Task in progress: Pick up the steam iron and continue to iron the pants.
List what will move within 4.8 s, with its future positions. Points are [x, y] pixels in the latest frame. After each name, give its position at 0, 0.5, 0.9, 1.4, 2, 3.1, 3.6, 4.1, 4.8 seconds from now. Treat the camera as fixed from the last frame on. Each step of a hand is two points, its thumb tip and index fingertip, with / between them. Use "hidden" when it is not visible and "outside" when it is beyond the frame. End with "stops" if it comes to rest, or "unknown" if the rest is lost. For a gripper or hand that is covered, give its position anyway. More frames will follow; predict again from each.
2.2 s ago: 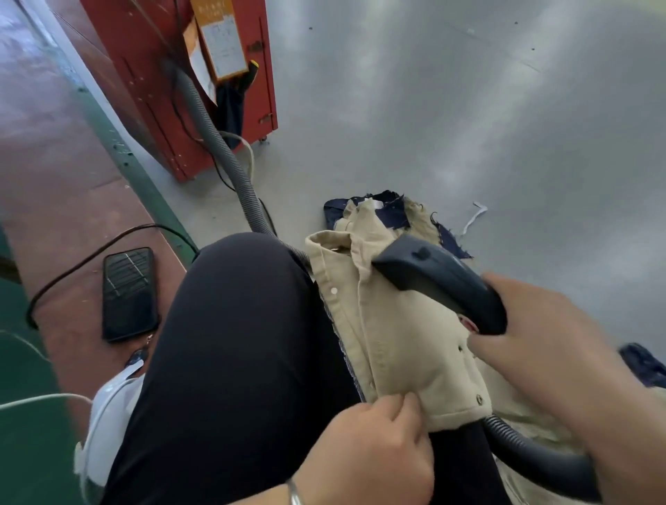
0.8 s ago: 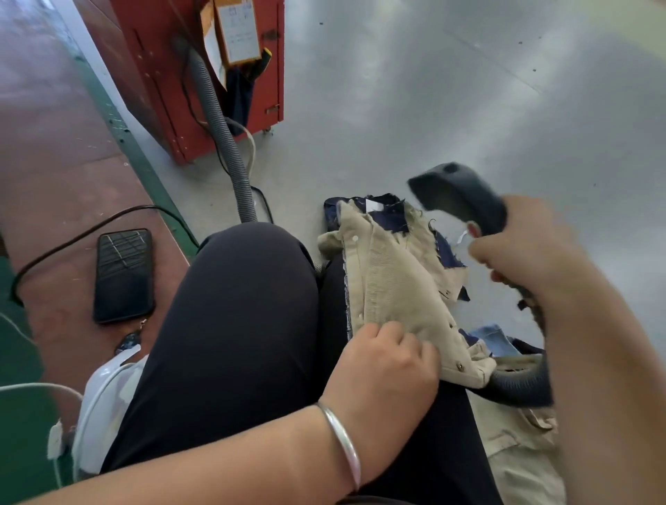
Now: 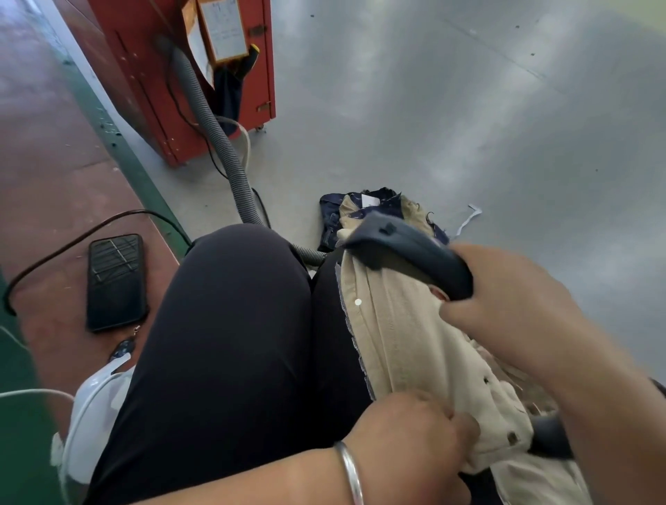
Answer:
black handheld steam iron with hose: [411, 253] [495, 260] [407, 257] [496, 238] [375, 251] [511, 182] hidden hidden [473, 265]
khaki pants with navy patches: [421, 349] [411, 348] [412, 351] [407, 346] [399, 337] [405, 338] hidden hidden [415, 341]
left hand: [451, 439]/[456, 415] [423, 444]/[427, 455] [431, 418]/[450, 345] [416, 427]/[410, 450] [420, 428]/[390, 403] [423, 432]/[412, 432] unknown
right hand: [441, 296]/[442, 281] [526, 343]/[509, 296] [441, 303]/[442, 289] [517, 316]/[512, 277] [418, 274]/[405, 256] [534, 260]/[522, 217] unknown

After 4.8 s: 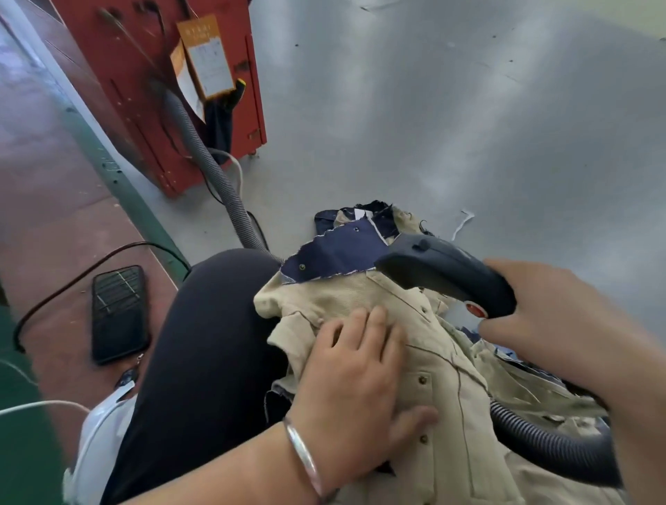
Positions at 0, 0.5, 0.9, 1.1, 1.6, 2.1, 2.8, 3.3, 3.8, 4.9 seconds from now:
black handheld steam iron with hose: [447, 271] [392, 217] [476, 215] [502, 263] [439, 306] [399, 197] [417, 271] [444, 204] [412, 271] [477, 286]
khaki pants with navy patches: [401, 349] [386, 328] [393, 368] [408, 373] [408, 371] [390, 343] [385, 340] [371, 333] [377, 336] [384, 336]
left hand: [433, 408]/[387, 337] [434, 412]/[394, 372] [424, 441]/[394, 439] [409, 384]/[381, 312] [413, 390]/[380, 351] [423, 407]/[392, 374] [421, 416]/[390, 366] [415, 403]/[399, 371] [414, 398]/[395, 364] [413, 435]/[391, 371]
right hand: [483, 338]/[476, 308] [427, 243]/[417, 236] [506, 276]/[503, 257] [514, 336]/[504, 297] [472, 373]/[466, 345] [449, 242]/[436, 228] [458, 323]/[449, 308] [474, 276]/[471, 256] [442, 325]/[444, 307] [493, 367]/[485, 318]

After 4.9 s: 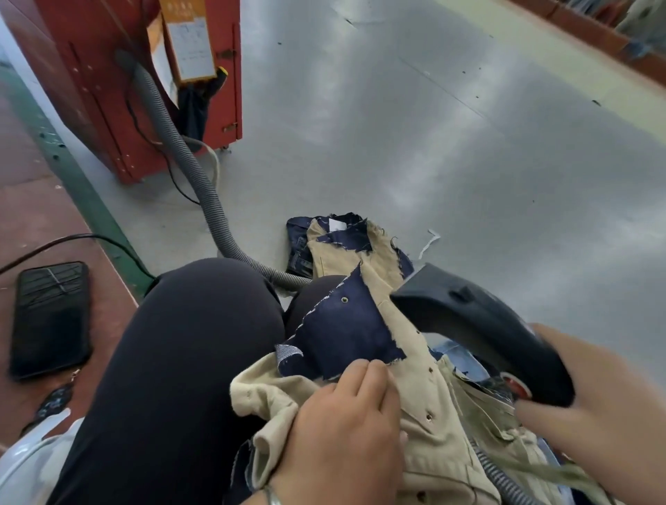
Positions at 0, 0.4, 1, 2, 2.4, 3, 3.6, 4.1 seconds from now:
black handheld steam iron with hose: [484, 325] [394, 300] [485, 261] [444, 228] [482, 270] [507, 294] [537, 371] [425, 268]
khaki pants with navy patches: [375, 364] [365, 364] [357, 366] [353, 387] [352, 397] [351, 412] [320, 403] [311, 400]
left hand: [403, 475]/[381, 403] [396, 453]/[383, 415] [398, 455]/[387, 406] [422, 442]/[416, 450] unknown
right hand: [502, 412]/[490, 358] [433, 353]/[436, 333] [505, 352]/[486, 299] [457, 286]/[462, 272] [499, 337]/[509, 325] [521, 370]/[535, 356] [556, 464]/[538, 393] [443, 314]/[442, 301]

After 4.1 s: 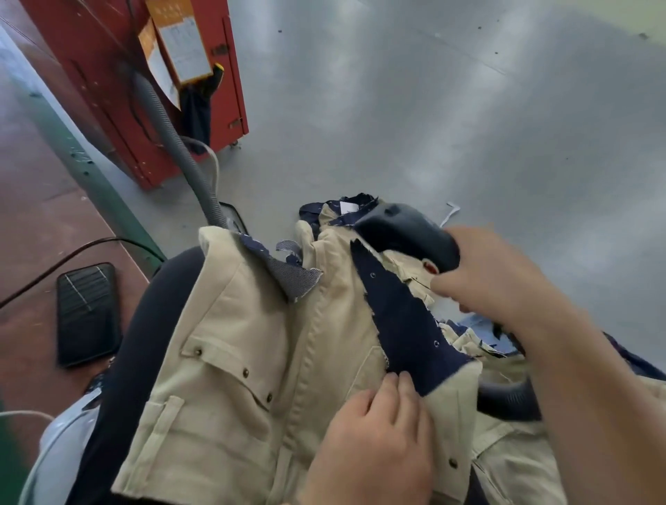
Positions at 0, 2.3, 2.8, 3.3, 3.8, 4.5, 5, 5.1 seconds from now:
black handheld steam iron with hose: [413, 234] [541, 256] [428, 341] [507, 217] [441, 344] [520, 289] [552, 266] [552, 269]
khaki pants with navy patches: [307, 370] [295, 368] [298, 367] [295, 371] [291, 368] [296, 372] [328, 353] [321, 351]
left hand: [406, 407]/[404, 421] [368, 463]/[363, 446] [365, 452]/[365, 452] [356, 461]/[363, 463] [359, 441]/[363, 451] [408, 434]/[411, 452] [346, 406]/[358, 413] [362, 416]/[372, 425]
right hand: [435, 279]/[432, 266] [544, 350]/[542, 293] [452, 373]/[457, 353] [510, 289]/[519, 266] [465, 393]/[463, 367] unknown

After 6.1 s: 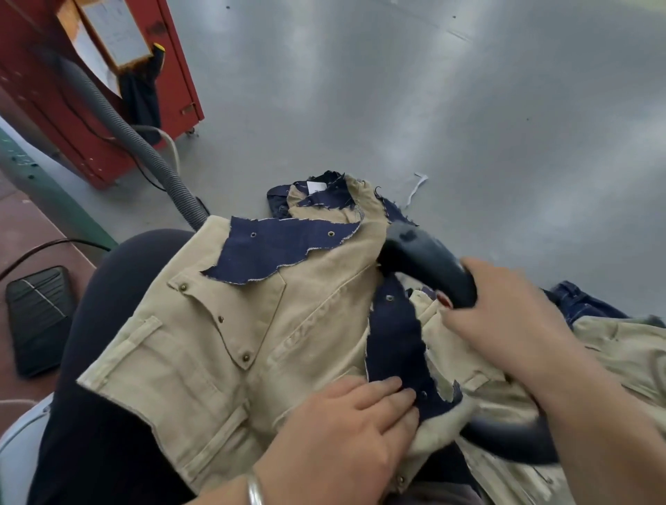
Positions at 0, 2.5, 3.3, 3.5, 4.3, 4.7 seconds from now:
black handheld steam iron with hose: [429, 260] [509, 245] hidden hidden [341, 190] [427, 298]
khaki pants with navy patches: [281, 338] [256, 345] hidden hidden [257, 333] [258, 338]
left hand: [404, 402]/[413, 431] [401, 427]/[370, 284] unknown
right hand: [441, 305]/[453, 294] [535, 344]/[526, 289] unknown

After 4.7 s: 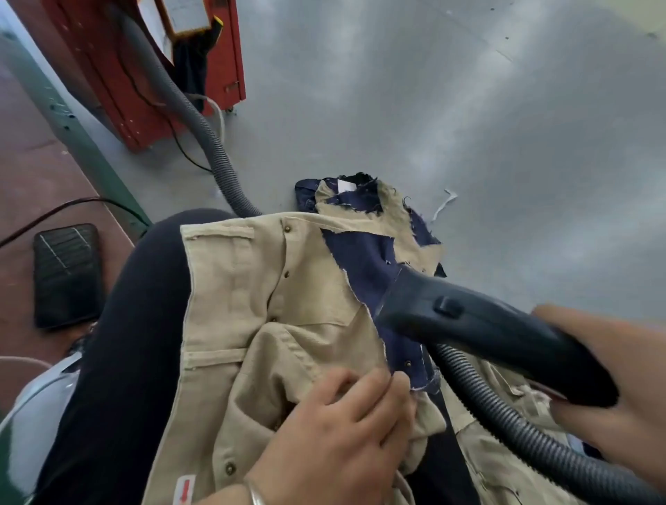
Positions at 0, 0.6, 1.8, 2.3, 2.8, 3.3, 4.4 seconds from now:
black handheld steam iron with hose: [494, 333] [335, 231] [445, 280] [520, 285] [440, 256] [533, 349] [464, 322]
khaki pants with navy patches: [297, 338] [286, 340] [301, 327] [305, 328] [302, 331] [305, 332] [299, 329]
left hand: [398, 398]/[404, 394] [387, 406]/[404, 398] [376, 459]/[399, 413] [379, 468]/[408, 416] [378, 466]/[405, 416] [376, 474]/[404, 421] [373, 467]/[401, 420]
right hand: [535, 394]/[499, 334] [377, 259]/[379, 246] [465, 336]/[460, 315] [542, 360]/[522, 318] [454, 306]/[454, 292] [561, 452]/[527, 381] [497, 392]/[481, 358]

